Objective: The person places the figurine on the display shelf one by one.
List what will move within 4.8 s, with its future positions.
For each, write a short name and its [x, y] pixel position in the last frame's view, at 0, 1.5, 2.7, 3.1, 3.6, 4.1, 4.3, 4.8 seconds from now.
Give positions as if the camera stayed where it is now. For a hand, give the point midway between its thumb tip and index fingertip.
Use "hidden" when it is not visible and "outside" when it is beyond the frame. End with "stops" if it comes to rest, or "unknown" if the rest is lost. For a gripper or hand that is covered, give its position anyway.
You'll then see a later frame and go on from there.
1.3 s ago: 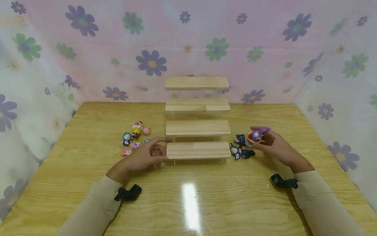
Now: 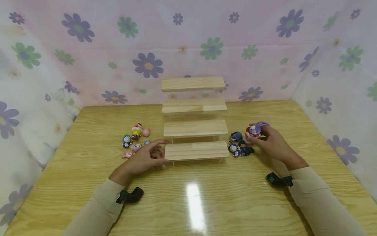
purple rabbit figurine: [254, 131] [237, 121] [218, 119] [211, 119] [201, 119] [191, 119] [188, 119] [181, 119]
right hand: [252, 132] [234, 121] [217, 119] [210, 119] [198, 119] [188, 119] [185, 119] [179, 119]

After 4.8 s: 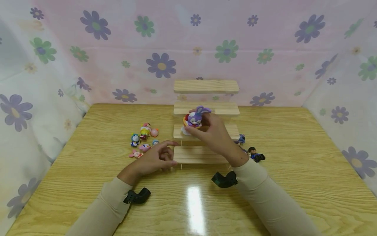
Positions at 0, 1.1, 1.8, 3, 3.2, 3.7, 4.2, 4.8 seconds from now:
purple rabbit figurine: [193, 121] [182, 123] stops
right hand: [191, 121] [181, 126] [182, 127] [231, 132] [237, 126] [242, 125] [242, 132] [240, 138]

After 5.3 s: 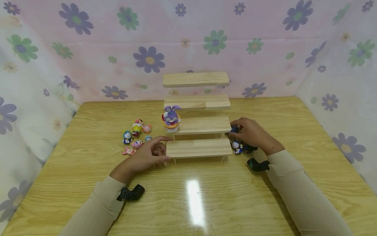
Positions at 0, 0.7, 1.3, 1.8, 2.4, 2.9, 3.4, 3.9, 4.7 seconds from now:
dark blue shark figurine: [234, 130] [235, 129] [236, 127] [236, 123] [239, 118] [241, 112] [242, 108] [241, 107] [226, 109]
right hand: [233, 131] [234, 131] [234, 126] [237, 123] [240, 115] [245, 109] [246, 105] [246, 104] [231, 106]

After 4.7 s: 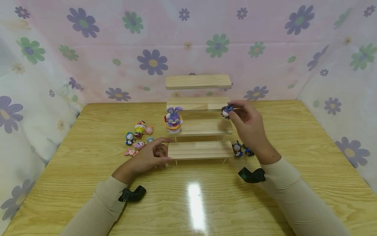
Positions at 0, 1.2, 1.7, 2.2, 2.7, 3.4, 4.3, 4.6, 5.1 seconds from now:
dark blue shark figurine: [227, 111] [209, 114] [205, 115] [200, 116] [194, 121] [190, 126] stops
right hand: [233, 108] [212, 111] [208, 111] [203, 112] [196, 117] [193, 122] stops

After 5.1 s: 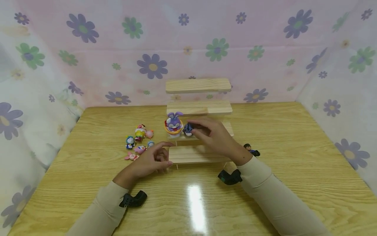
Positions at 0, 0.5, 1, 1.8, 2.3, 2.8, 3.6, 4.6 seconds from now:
right hand: [194, 127] [214, 126] [244, 126] [245, 134] [240, 143] [239, 149] stops

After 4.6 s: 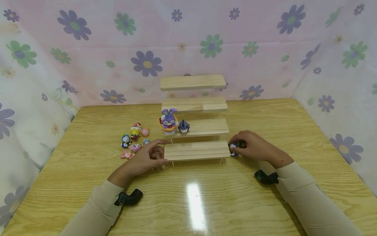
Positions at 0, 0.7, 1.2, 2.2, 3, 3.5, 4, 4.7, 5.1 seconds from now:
black-hatted Doraemon figurine: [233, 149] [237, 141] [242, 129] [213, 124] [201, 122] [198, 124] [196, 125] stops
right hand: [234, 148] [237, 139] [244, 128] [215, 122] [203, 121] [198, 122] [197, 124] stops

